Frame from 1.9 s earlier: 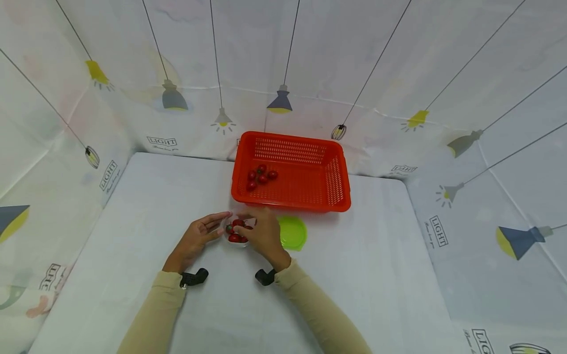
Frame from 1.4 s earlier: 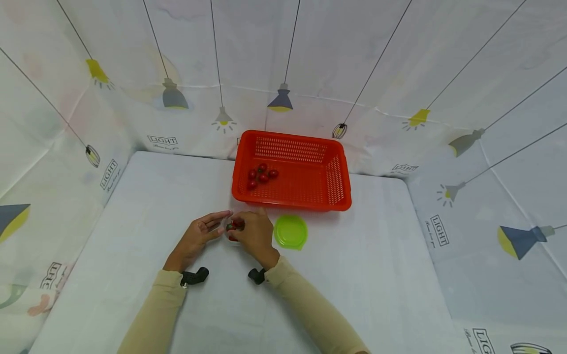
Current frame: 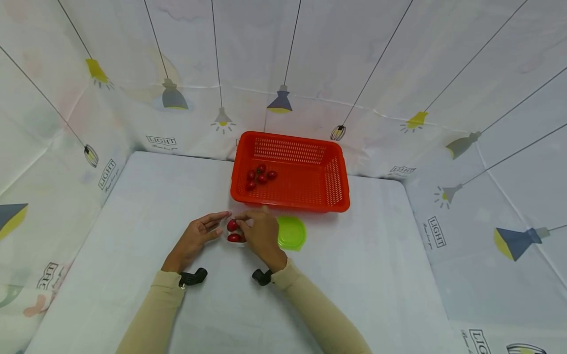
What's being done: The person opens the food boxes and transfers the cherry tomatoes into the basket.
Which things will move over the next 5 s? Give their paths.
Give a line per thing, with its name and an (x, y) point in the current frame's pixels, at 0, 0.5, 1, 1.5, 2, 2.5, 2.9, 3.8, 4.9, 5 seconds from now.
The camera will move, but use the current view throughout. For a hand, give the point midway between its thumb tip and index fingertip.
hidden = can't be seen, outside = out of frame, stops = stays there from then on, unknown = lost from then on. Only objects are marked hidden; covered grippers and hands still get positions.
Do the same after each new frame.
red cherry tomato: (232, 225) (242, 207) (260, 184) (269, 176) (271, 174) (272, 177) (273, 182) stops
right hand: (245, 217) (256, 200) (273, 178) (281, 170) (282, 169) (287, 172) (286, 174) (282, 159) (261, 201) (259, 205)

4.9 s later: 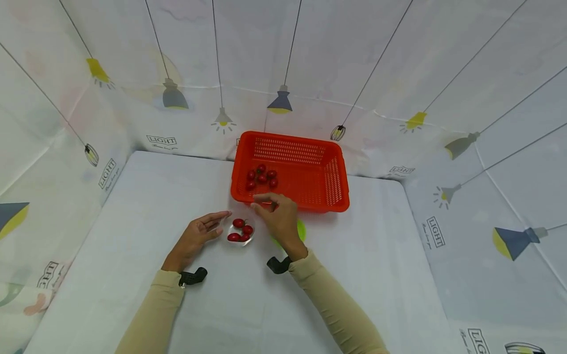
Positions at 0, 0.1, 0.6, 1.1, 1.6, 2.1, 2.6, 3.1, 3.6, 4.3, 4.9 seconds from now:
red cherry tomato: (238, 223) (238, 223) (238, 223) (238, 223) (237, 223) (236, 223) (233, 225) (232, 225) (232, 223) (244, 206) (265, 180)
right hand: (261, 201) (259, 205) (252, 215) (249, 217) (249, 218) (248, 217) (246, 221) (243, 222) (241, 222) (253, 207) (271, 179)

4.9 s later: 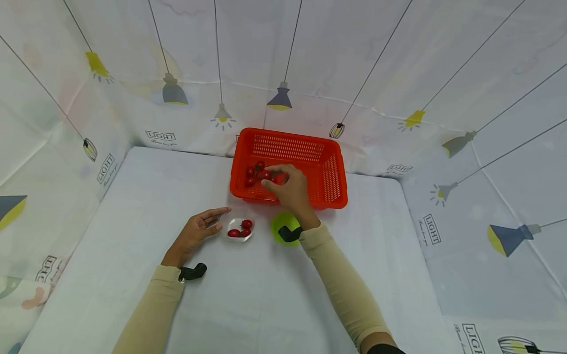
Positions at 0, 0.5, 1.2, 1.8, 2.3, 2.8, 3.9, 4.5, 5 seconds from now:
right hand: (271, 176) (272, 171) (270, 171) (272, 177) (272, 179) (271, 174) (247, 220) (242, 228) (244, 232)

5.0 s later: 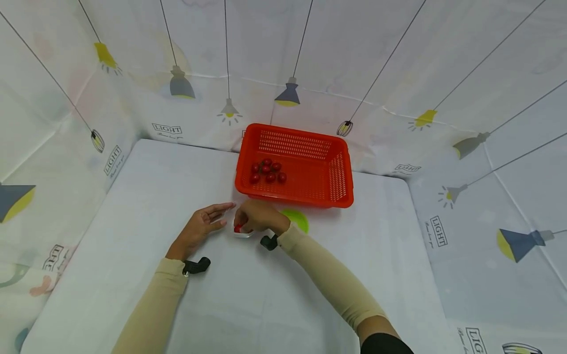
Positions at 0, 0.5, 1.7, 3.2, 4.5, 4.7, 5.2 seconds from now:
red cherry tomato: (238, 228) (236, 224) (269, 163) (284, 169) stops
right hand: (248, 228) (243, 221) (278, 166) (291, 166) (265, 174) (259, 194) (255, 216)

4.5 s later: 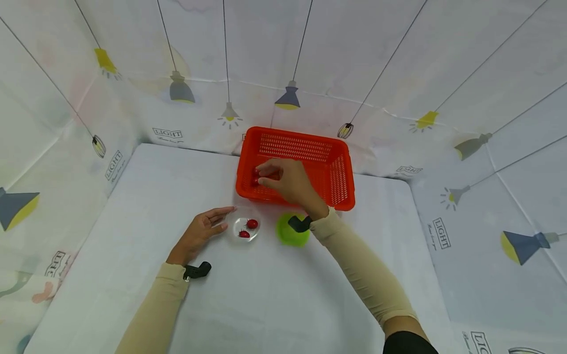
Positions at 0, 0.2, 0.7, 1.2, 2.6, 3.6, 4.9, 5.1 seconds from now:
red cherry tomato: (252, 224) (252, 224) (252, 224) (245, 221) (273, 183) (292, 170) stops
right hand: (266, 177) (260, 197) (256, 219) (251, 220) (283, 182) (302, 166) (302, 172) (301, 173)

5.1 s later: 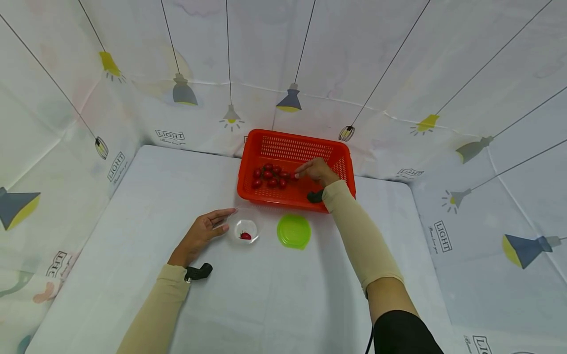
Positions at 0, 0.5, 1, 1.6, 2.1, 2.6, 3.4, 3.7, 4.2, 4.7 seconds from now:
red cherry tomato: (245, 236) (245, 236) (245, 236) (245, 236) (245, 236) (245, 236) (245, 236) (245, 236) (241, 227) (242, 220)
right hand: (302, 175) (301, 177) (303, 171) (290, 167) (267, 197) (254, 221) (251, 228) (250, 229) (252, 220) (254, 213)

